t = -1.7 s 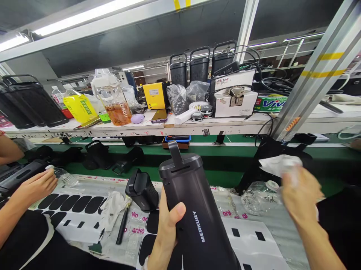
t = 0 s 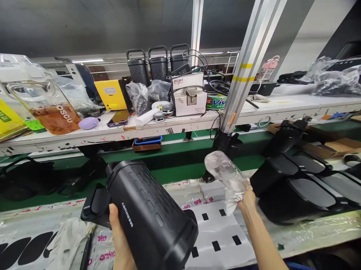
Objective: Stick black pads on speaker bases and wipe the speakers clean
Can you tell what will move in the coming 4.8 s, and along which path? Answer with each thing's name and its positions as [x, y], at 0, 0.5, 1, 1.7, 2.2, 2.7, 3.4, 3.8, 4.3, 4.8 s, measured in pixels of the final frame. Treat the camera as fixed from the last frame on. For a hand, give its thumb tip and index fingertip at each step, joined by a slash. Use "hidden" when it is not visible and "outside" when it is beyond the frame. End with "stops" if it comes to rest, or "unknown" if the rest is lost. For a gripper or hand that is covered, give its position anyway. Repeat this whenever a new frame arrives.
black Merkury speaker with handle: [149, 214] [149, 219] [150, 223] [153, 230] [142, 226] [149, 223] [151, 211] [157, 216] [158, 222] [158, 222]
white wiping cloth: [234, 197] [224, 183] [214, 171] [115, 172] [146, 195] [178, 162] [168, 154] [170, 176] [170, 175] [166, 173]
clear plastic bottle with white cap: [225, 171] [217, 179] [210, 187] [204, 195] stops
left hand: [117, 202]/[134, 194] [124, 206]/[129, 197] [137, 212]/[126, 187] [142, 215]/[125, 185] [131, 206]/[115, 183] [145, 213]/[120, 180] [156, 213]/[121, 179] [158, 218]/[130, 180] [156, 223]/[136, 178] [157, 219]/[136, 178]

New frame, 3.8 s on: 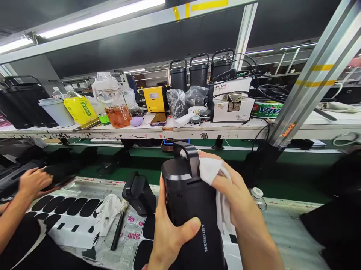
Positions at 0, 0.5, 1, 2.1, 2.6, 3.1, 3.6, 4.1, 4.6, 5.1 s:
black Merkury speaker with handle: [195, 214] [197, 218] [197, 219] [198, 219] [198, 219] [198, 219] [190, 216] [183, 201] [179, 198] [199, 201]
white wiping cloth: [215, 178] [215, 178] [210, 175] [211, 175] [212, 175] [214, 177] [213, 176] [212, 175] [220, 195] [223, 189]
left hand: [199, 215]/[168, 174] [199, 218]/[175, 173] [199, 215]/[175, 174] [200, 216]/[175, 175] [200, 215]/[175, 175] [201, 216]/[175, 175] [200, 210]/[163, 174] [192, 204]/[157, 176] [191, 203]/[150, 174] [198, 219]/[160, 188]
right hand: [203, 170]/[195, 156] [210, 164]/[194, 159] [195, 175]/[192, 166] [199, 175]/[198, 173] [200, 174]/[199, 172] [206, 180]/[201, 174] unknown

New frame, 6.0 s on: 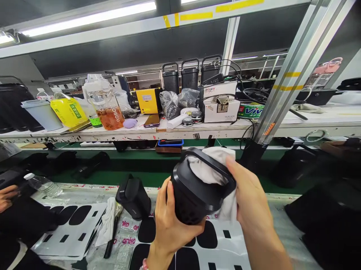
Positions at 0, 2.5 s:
black Merkury speaker with handle: [197, 195] [195, 188]
left hand: [194, 208]/[167, 182] [188, 212]/[176, 179]

